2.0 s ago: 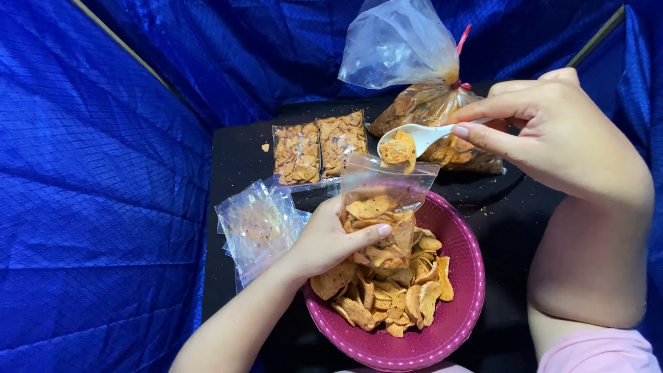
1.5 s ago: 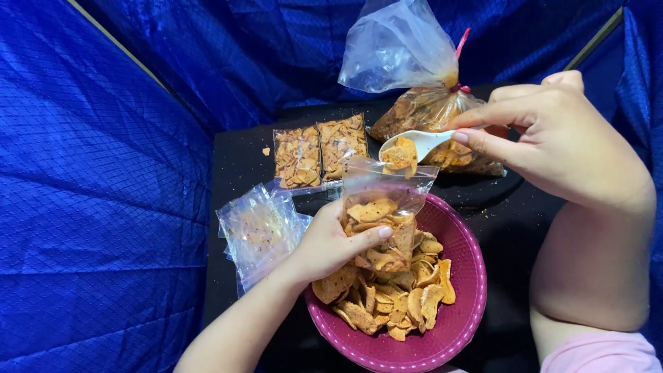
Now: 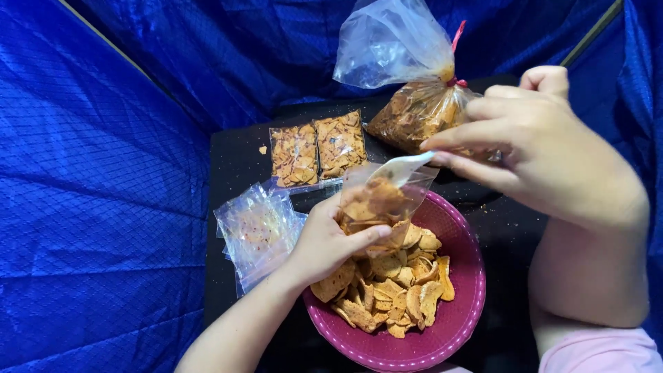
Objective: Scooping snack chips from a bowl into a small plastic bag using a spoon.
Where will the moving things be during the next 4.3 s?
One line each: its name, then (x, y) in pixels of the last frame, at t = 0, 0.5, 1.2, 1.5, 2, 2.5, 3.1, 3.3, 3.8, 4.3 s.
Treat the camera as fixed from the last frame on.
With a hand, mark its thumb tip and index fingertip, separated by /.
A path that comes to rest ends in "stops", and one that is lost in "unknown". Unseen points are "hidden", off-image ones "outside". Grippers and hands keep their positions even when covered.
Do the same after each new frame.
white plastic spoon: (402, 166) (390, 181) (388, 196) (419, 169) (426, 198) hidden hidden hidden (379, 257) (405, 228)
small clear zip bag partly filled with chips: (379, 207) (374, 209) (372, 212) (369, 203) (377, 170) (363, 160) (379, 177) (374, 173) (370, 174) (366, 171)
left hand: (387, 232)/(386, 197) (387, 233)/(383, 190) (386, 232)/(383, 198) (379, 221)/(381, 186) (381, 191)/(384, 164) (379, 177)/(372, 148) (393, 192)/(384, 164) (388, 190)/(380, 165) (389, 186)/(378, 159) (385, 186)/(375, 162)
right hand: (440, 162)/(425, 148) (423, 188)/(409, 168) (424, 190)/(398, 182) (468, 164)/(456, 149) (460, 198)/(469, 207) (390, 221)/(396, 226) (382, 252)/(387, 254) (387, 252)/(393, 251) (396, 239)/(395, 241) (438, 211)/(421, 209)

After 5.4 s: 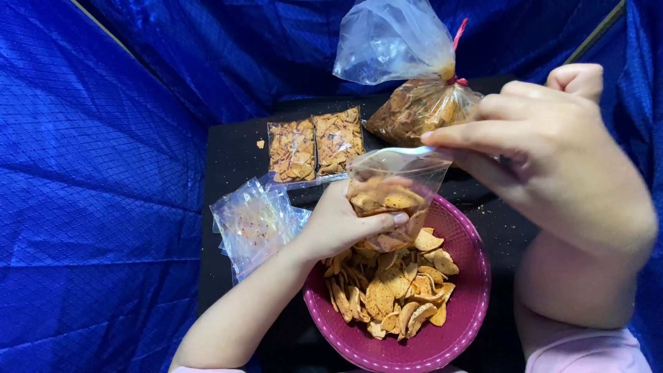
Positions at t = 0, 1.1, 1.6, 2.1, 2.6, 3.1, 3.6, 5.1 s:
white plastic spoon: (404, 153) hidden (372, 273) (375, 241) (383, 228) hidden hidden (391, 226)
small clear zip bag partly filled with chips: (393, 199) (358, 163) (360, 165) (358, 165) (358, 164) (359, 167) (362, 165) (357, 161)
left hand: (401, 218)/(411, 187) (377, 175)/(365, 149) (379, 177)/(367, 149) (377, 174)/(367, 148) (377, 179)/(370, 156) (378, 175)/(366, 148) (379, 175)/(367, 150) (380, 173)/(363, 145)
right hand: (437, 151)/(428, 145) (400, 214)/(400, 216) (390, 252)/(382, 256) (391, 230)/(386, 235) (413, 219)/(400, 214) (403, 209)/(401, 215) (382, 229)/(399, 240) (413, 211)/(408, 220)

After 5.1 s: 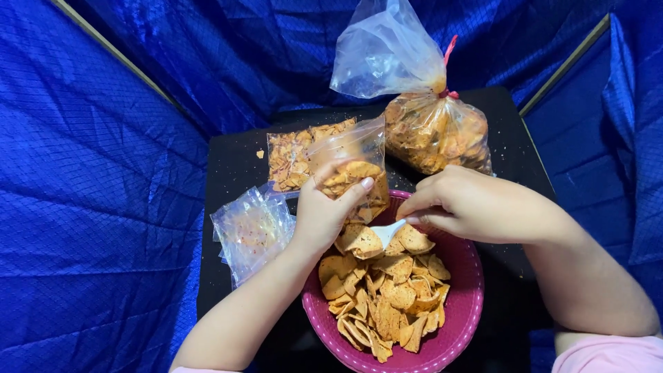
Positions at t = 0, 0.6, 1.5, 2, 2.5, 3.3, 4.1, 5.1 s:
white plastic spoon: (385, 233) (387, 239) (406, 232) (401, 232) (414, 137) (374, 174) (412, 208) hidden
small clear zip bag partly filled with chips: (352, 170) (350, 171) (359, 178) (366, 184) (380, 205) (377, 203) (357, 179) (360, 176)
left hand: (374, 182)/(357, 155) (370, 183)/(359, 164) (378, 197)/(372, 173) (383, 199)/(377, 176) (395, 220)/(396, 189) (394, 217)/(393, 172) (376, 189)/(365, 165) (380, 193)/(374, 161)
right hand: (407, 218)/(401, 227) (414, 229)/(398, 229) (445, 218)/(420, 216) (445, 215)/(420, 214) (474, 133)/(450, 125) (415, 166)/(397, 162) (447, 214)/(444, 217) (397, 229)/(409, 231)

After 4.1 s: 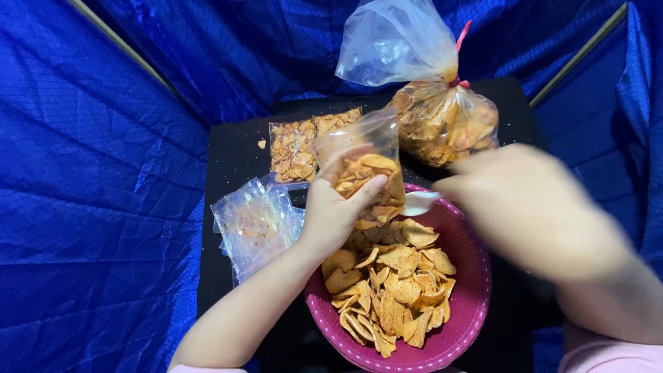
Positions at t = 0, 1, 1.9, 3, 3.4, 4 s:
white plastic spoon: (420, 201) hidden hidden (382, 249) (384, 226) (373, 238)
right hand: (456, 207)/(453, 211) (402, 222)/(414, 225) (391, 262)/(388, 267) (399, 230)/(415, 239) (411, 215)/(413, 220) (390, 229)/(388, 230)

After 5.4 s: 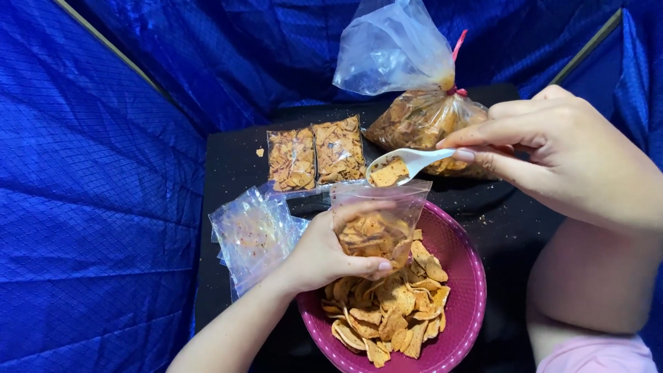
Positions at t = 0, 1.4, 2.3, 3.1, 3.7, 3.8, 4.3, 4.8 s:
white plastic spoon: (407, 163) (377, 196) (426, 114) (431, 247) (418, 256) (415, 257) (401, 267) (398, 246)
small clear zip bag partly filled with chips: (377, 225) (374, 230) (363, 214) (349, 196) (338, 189) (335, 188) (336, 191) (340, 191)
left hand: (389, 269)/(394, 207) (391, 267)/(395, 205) (382, 244)/(379, 204) (367, 234)/(365, 204) (358, 221)/(352, 188) (357, 223)/(353, 192) (356, 218)/(352, 194) (358, 215)/(353, 194)
right hand: (464, 164)/(442, 152) (408, 206)/(394, 185) (486, 96)/(471, 88) (449, 242)/(457, 251) (422, 306)/(429, 307) (422, 304)/(429, 304) (421, 250)/(406, 244) (429, 231)/(409, 228)

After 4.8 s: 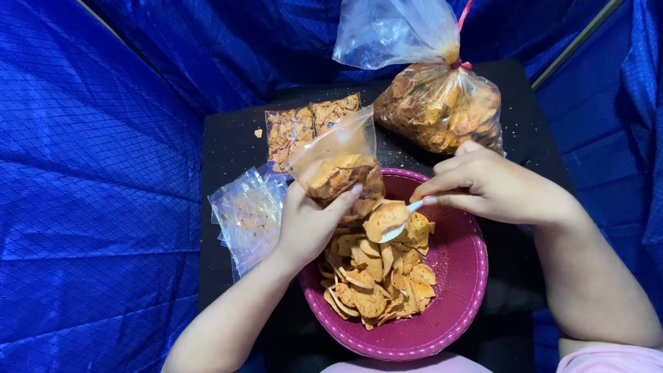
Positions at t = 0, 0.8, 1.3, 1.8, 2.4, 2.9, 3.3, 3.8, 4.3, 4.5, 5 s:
white plastic spoon: (399, 221) (426, 141) (419, 154) (423, 135) (407, 195) (420, 213) (445, 259) (410, 287) (424, 259) (407, 242) (409, 243)
small clear zip bag partly filled with chips: (340, 165) (374, 207) (376, 210) (374, 207) (345, 170) (343, 172) (346, 174) (344, 169) (336, 167) (337, 166) (340, 170)
left hand: (358, 189)/(353, 168) (381, 236)/(386, 202) (381, 245)/(389, 201) (382, 241)/(386, 199) (365, 199)/(357, 162) (363, 199)/(348, 169) (365, 197)/(353, 160) (364, 195)/(348, 166) (356, 190)/(339, 161) (357, 190)/(336, 157) (361, 194)/(340, 164)
right hand: (430, 204)/(410, 203) (483, 125)/(452, 122) (468, 148)/(442, 133) (473, 126)/(455, 120) (446, 196)/(427, 185) (441, 232)/(439, 242) (467, 249)/(479, 259) (407, 290)/(415, 293) (442, 270)/(416, 253) (446, 260)/(425, 243) (457, 258)/(438, 240)

